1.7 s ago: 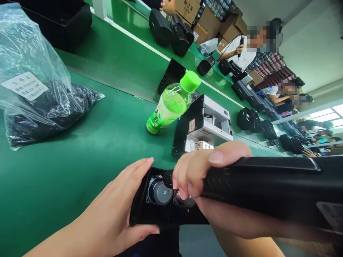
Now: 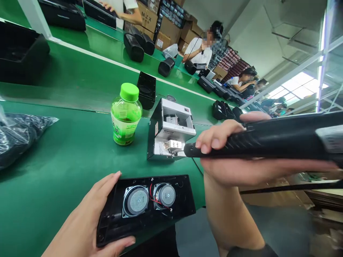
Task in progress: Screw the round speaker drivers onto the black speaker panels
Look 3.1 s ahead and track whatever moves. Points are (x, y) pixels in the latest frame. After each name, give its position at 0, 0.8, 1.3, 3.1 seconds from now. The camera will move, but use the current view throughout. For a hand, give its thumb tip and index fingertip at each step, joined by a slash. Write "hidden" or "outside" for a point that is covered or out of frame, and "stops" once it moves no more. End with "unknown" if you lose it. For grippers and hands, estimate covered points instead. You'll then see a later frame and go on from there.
black electric screwdriver: (268, 139) (271, 143) (264, 155) outside
left hand: (123, 221)/(113, 177) (120, 222)/(111, 177) (125, 220)/(115, 176) (141, 233)/(123, 176)

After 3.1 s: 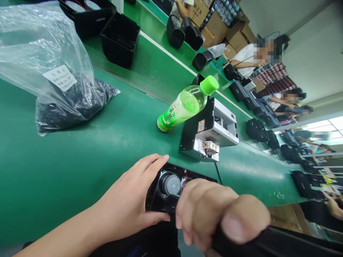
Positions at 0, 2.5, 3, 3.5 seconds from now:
black electric screwdriver: (257, 239) (222, 230) (222, 232) (222, 233)
right hand: (241, 231)/(212, 246) (263, 241)/outside unknown

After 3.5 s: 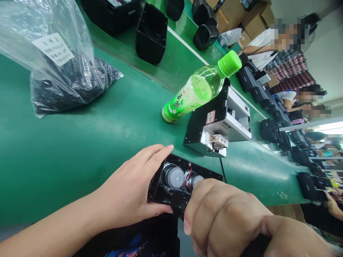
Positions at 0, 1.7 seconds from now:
black electric screwdriver: (241, 239) outside
left hand: (166, 207)/(170, 148) (160, 198)/(171, 148)

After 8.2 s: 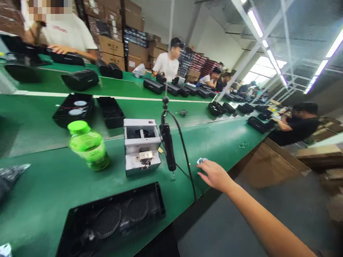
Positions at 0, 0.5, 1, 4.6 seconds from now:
round speaker driver with red wire: (4, 251) (57, 238) (107, 226) (111, 213)
small round speaker driver: (202, 163) (211, 161) (207, 160) (138, 205)
right hand: (196, 173)/(195, 166) (205, 156)/(208, 156) (205, 162)/(207, 156) (164, 146)/(168, 141)

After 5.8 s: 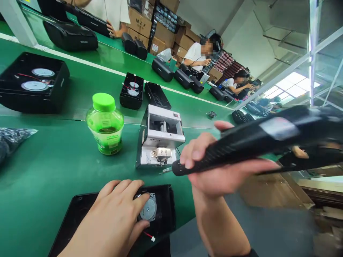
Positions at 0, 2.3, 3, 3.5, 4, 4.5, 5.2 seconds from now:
black electric screwdriver: (252, 141) (218, 188) (210, 200) (241, 157) (267, 190) (241, 238) (224, 237)
left hand: (137, 215)/(148, 200) (135, 217)/(144, 207) (138, 216)/(144, 203) (135, 214)/(147, 198) (131, 215)/(145, 200) stops
right hand: (269, 142)/(215, 122) (217, 214)/(168, 180) (219, 239)/(175, 181) unknown

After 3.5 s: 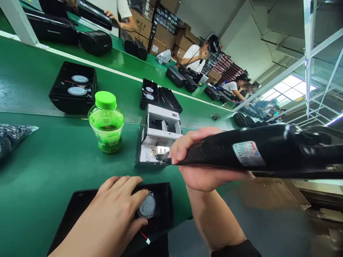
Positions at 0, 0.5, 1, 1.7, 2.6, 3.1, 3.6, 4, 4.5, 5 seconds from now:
black electric screwdriver: (236, 150) (259, 181) (235, 227) (219, 226) outside (255, 175) (220, 138) (193, 192) (173, 183) (179, 179)
left hand: (134, 211)/(146, 195) (130, 211)/(144, 198) (133, 211)/(143, 200) (135, 208)/(144, 198) (133, 207)/(143, 200) (144, 245)/(145, 225) (137, 238)/(146, 227) (137, 239)/(144, 230) (137, 242)/(147, 231) (134, 243)/(146, 224)
right hand: (292, 187)/(198, 140) outside/(226, 151) (239, 222)/(209, 207) (216, 210)/(197, 207) (197, 254)/(185, 241) outside/(230, 146) (248, 146)/(196, 122) (250, 205)/(171, 174) (218, 201)/(149, 168) (185, 207)/(131, 178)

